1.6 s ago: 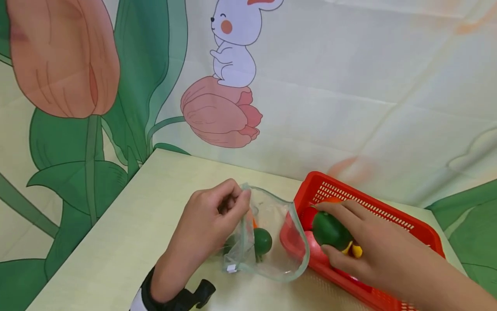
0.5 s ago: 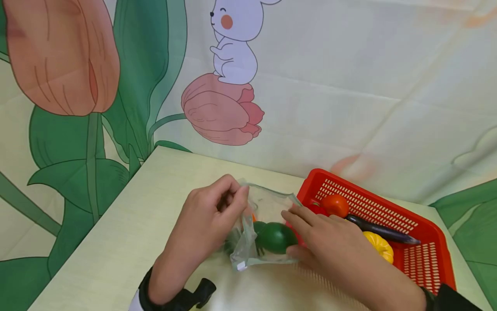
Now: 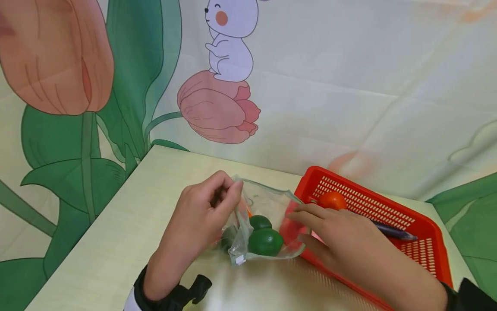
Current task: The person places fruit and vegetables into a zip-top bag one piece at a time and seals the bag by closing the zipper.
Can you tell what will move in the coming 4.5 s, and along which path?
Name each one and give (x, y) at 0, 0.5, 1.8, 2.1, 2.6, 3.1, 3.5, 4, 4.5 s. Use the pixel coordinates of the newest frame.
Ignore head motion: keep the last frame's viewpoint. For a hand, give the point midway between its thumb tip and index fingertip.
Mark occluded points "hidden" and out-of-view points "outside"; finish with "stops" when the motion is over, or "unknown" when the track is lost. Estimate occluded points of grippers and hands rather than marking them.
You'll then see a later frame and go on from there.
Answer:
green chili pepper: hidden hidden hidden (348, 218) (347, 208) (314, 214) (276, 218) hidden hidden
right hand: (293, 229) (327, 220) (340, 232) (343, 231) (344, 217) (315, 223) (284, 226) (283, 214) (289, 239)

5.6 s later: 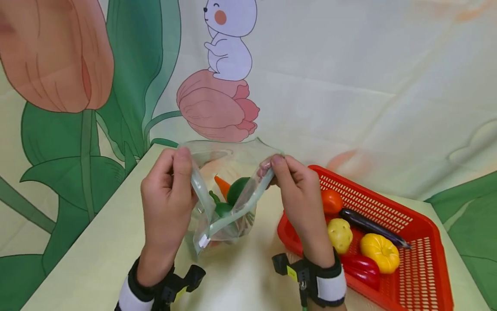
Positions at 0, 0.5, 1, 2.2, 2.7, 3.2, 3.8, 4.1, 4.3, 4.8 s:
clear zip-top bag: (228, 192) (217, 180) (256, 205) (260, 212) (260, 210) stops
large green lime: (240, 192) (229, 216) hidden hidden hidden hidden hidden hidden hidden hidden
small green lime: (223, 213) (213, 201) hidden hidden hidden hidden hidden hidden hidden hidden
orange toy carrot: (223, 186) (223, 181) (253, 207) stops
dark purple eggplant: (374, 227) (374, 227) (374, 227) (374, 227) (374, 227) (374, 227) (366, 222) (374, 211) (362, 201) (313, 192)
left hand: (190, 168) (179, 163) (232, 184) stops
right hand: (266, 163) (262, 141) (293, 194) (377, 193) (366, 195) (360, 214) (357, 229) (365, 221) (356, 214) (313, 210)

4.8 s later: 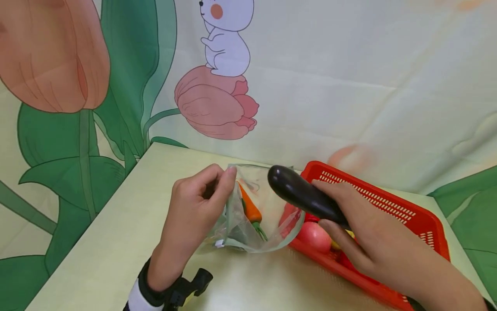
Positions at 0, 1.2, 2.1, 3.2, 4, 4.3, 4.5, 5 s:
dark purple eggplant: (308, 196) (259, 204) stops
yellow toy potato: (342, 239) (342, 239) (342, 239) (342, 239) (340, 231) (337, 230) (337, 231) (344, 209)
right hand: (313, 209) (273, 218) (308, 189) (354, 224) (327, 230) (324, 233) (325, 234) (331, 211)

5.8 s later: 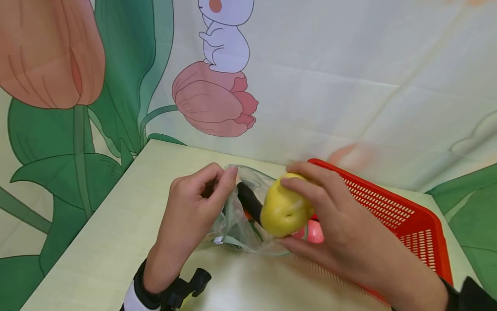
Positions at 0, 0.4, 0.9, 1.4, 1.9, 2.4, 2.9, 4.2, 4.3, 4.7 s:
clear zip-top bag: (248, 212) (234, 211) (244, 212) (252, 218) (250, 218) (253, 217) (253, 218) stops
yellow toy potato: (287, 206) (256, 216) (263, 211) (235, 240) stops
green pea pod: hidden hidden hidden hidden hidden hidden hidden (336, 206) (338, 202) (320, 179)
right hand: (277, 211) (250, 223) (259, 220) (294, 190) (335, 189) (314, 211) (312, 211) (344, 204) (346, 201) (334, 185)

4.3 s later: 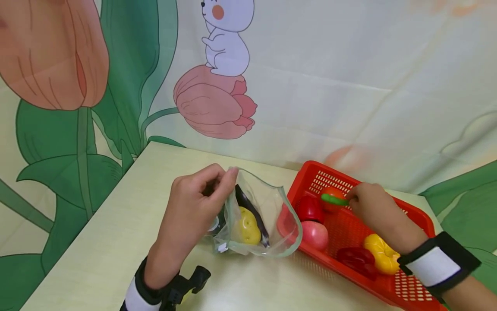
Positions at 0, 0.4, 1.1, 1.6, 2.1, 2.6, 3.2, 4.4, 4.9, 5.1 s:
clear zip-top bag: (254, 213) (253, 215) (247, 221) (245, 218) (245, 220) stops
green pea pod: (335, 200) (318, 177) (251, 212) (248, 206) (240, 227) (240, 240) stops
yellow toy pumpkin: (382, 254) (382, 254) (382, 254) (382, 254) (382, 254) (382, 254) (379, 254) hidden (364, 202) (336, 200)
right hand: (342, 200) (331, 183) (276, 218) (268, 217) (248, 221) (306, 205) (362, 243) unknown

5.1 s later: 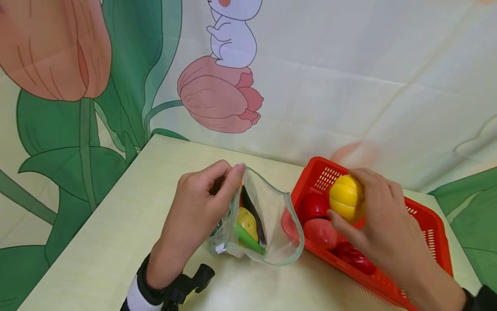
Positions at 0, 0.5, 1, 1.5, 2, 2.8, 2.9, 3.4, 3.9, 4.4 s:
clear zip-top bag: (256, 218) (244, 216) (237, 215) (250, 219) (258, 221) (252, 219) (252, 220) (243, 203) (236, 198) (227, 190)
orange toy carrot: (240, 192) (240, 192) (240, 192) (240, 192) (240, 192) (240, 192) (240, 192) (237, 190) (234, 188) (231, 185)
dark purple eggplant: (254, 214) (254, 214) (254, 214) (254, 214) (254, 214) (254, 214) (254, 214) (235, 181) (239, 185) (234, 178)
yellow toy potato: (246, 224) (246, 224) (246, 224) (246, 224) (246, 224) (246, 224) (246, 224) (222, 191) hidden hidden
yellow toy pumpkin: (347, 199) (274, 233) (253, 221) (253, 239) (253, 239) (253, 239) (253, 239) (232, 217) (243, 222) (225, 214)
left hand: (236, 182) (235, 181) (236, 183) (237, 183) (237, 182) (232, 179) (231, 178) (211, 167) (194, 156) (183, 153)
right hand: (338, 193) (266, 234) (248, 220) (260, 220) (288, 185) (282, 230) (282, 231) (287, 177) (284, 150) (279, 155)

